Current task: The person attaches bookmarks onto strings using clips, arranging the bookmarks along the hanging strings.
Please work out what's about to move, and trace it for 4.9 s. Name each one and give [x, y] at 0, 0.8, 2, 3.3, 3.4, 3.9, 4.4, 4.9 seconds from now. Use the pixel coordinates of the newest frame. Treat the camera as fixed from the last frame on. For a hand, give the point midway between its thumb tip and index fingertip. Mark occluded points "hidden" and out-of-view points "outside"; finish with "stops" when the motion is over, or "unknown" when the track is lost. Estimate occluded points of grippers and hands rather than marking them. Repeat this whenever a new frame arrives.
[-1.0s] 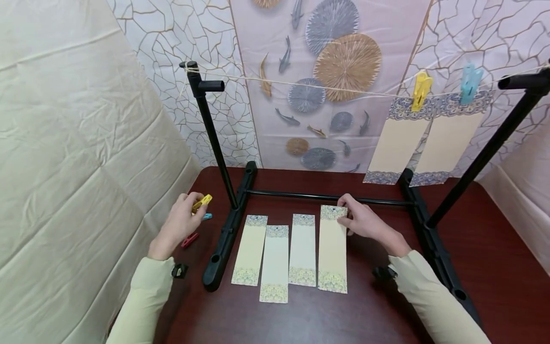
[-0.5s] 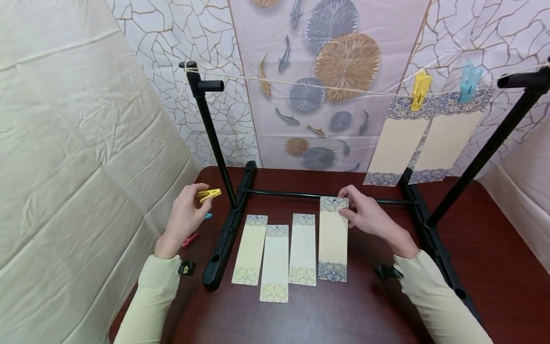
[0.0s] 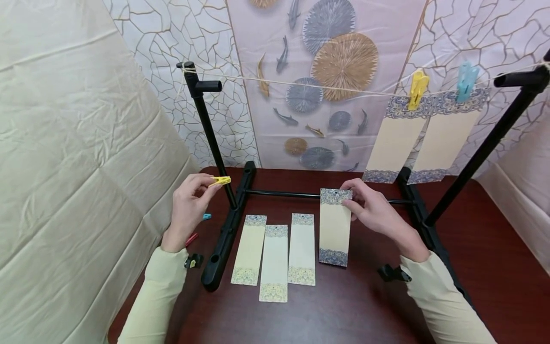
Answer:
yellow plastic clip: [222, 180] [247, 169] [289, 121] [358, 84] [360, 84] [363, 87] [365, 94] [367, 100]
cream bookmark with patterned ends: [335, 227] [348, 211] [350, 185] [360, 164] [361, 163] [359, 159] [359, 155] [356, 151]
left hand: [224, 185] [250, 169] [286, 115] [366, 71] [369, 70] [379, 69] [382, 75] [383, 82]
right hand: [346, 197] [361, 178] [366, 151] [378, 126] [378, 125] [378, 119] [379, 115] [381, 108]

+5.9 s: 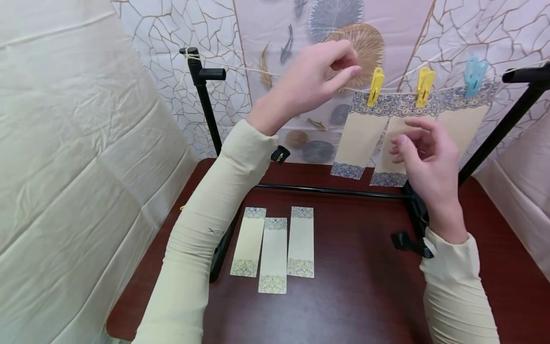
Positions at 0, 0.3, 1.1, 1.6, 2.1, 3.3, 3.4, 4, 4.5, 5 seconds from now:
red plastic clip: [188, 231] [188, 231] [188, 231] [188, 231] [188, 231] hidden hidden hidden [195, 222] [199, 201]
white bookmark with patterned ends: [302, 242] [302, 242] [302, 242] [302, 242] [302, 242] [303, 242] [304, 242] [302, 241] [302, 231] [302, 227]
left hand: [362, 74] [330, 86] [269, 146] [233, 169] [208, 196] [201, 226] [201, 226] [201, 226] [206, 212] [206, 190]
right hand: [405, 130] [385, 152] [323, 198] [315, 203] [310, 206] [310, 214] [310, 214] [308, 212] [311, 203] [311, 192]

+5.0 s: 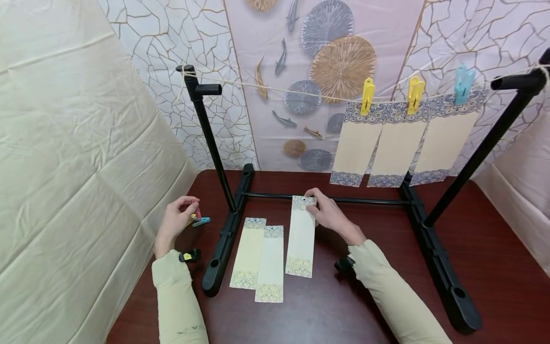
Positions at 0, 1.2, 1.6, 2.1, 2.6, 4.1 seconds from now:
red plastic clip: [198, 213] [221, 187] [238, 174] [251, 155] [267, 134] [319, 86]
white bookmark with patterned ends: [301, 236] [297, 207] [299, 201] [309, 190] [314, 178] [317, 150]
left hand: [205, 201] [225, 174] [243, 161] [258, 143] [275, 122] [328, 70]
right hand: [310, 201] [314, 170] [318, 162] [326, 151] [333, 139] [337, 109]

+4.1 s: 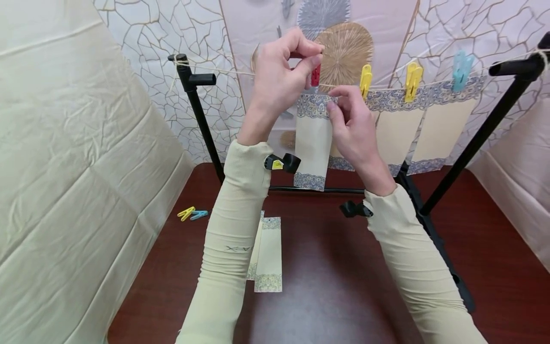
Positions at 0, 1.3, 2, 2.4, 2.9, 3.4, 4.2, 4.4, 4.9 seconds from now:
red plastic clip: [315, 75] [321, 90] stops
left hand: [325, 58] [327, 75] [291, 81] [262, 107] [241, 147] [226, 164] [210, 199] [210, 205] [209, 213]
right hand: [334, 99] [339, 99] [346, 131] [315, 166] [287, 188] [275, 203] [264, 211] [263, 215] [264, 220]

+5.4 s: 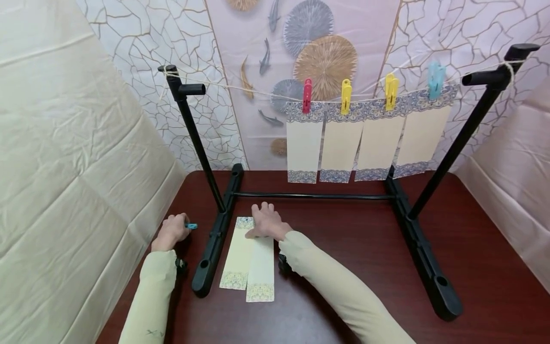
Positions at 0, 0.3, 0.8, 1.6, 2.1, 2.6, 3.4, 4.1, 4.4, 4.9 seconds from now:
light blue plastic clip: [192, 226] [190, 226] [186, 219] [194, 195] [195, 182] [192, 174] [204, 153] [220, 133] [229, 126] [242, 118]
pale yellow bookmark with patterned ends: [237, 252] [236, 254] [235, 254] [238, 251] [246, 240] [248, 225] [258, 203] [265, 185] [265, 177] [270, 163]
left hand: [195, 226] [195, 227] [192, 219] [199, 198] [198, 183] [192, 173] [209, 152] [226, 130] [231, 120] [249, 105]
right hand: [256, 225] [254, 223] [252, 216] [252, 210] [254, 199] [256, 185] [270, 163] [277, 146] [277, 140] [284, 128]

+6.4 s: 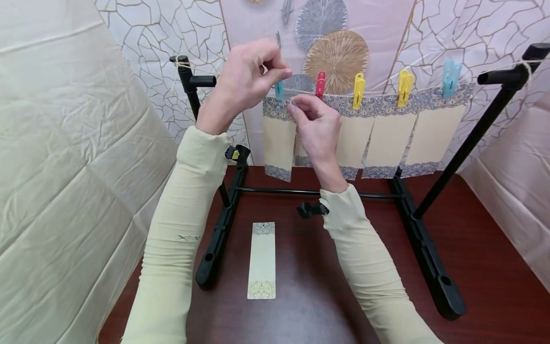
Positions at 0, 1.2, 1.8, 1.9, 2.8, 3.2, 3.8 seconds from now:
left hand: [290, 76] [283, 80] [248, 100] [244, 106] [210, 158] [201, 170] [191, 198]
right hand: [295, 103] [308, 115] [288, 176] [285, 182] [273, 211] [268, 219] [265, 222]

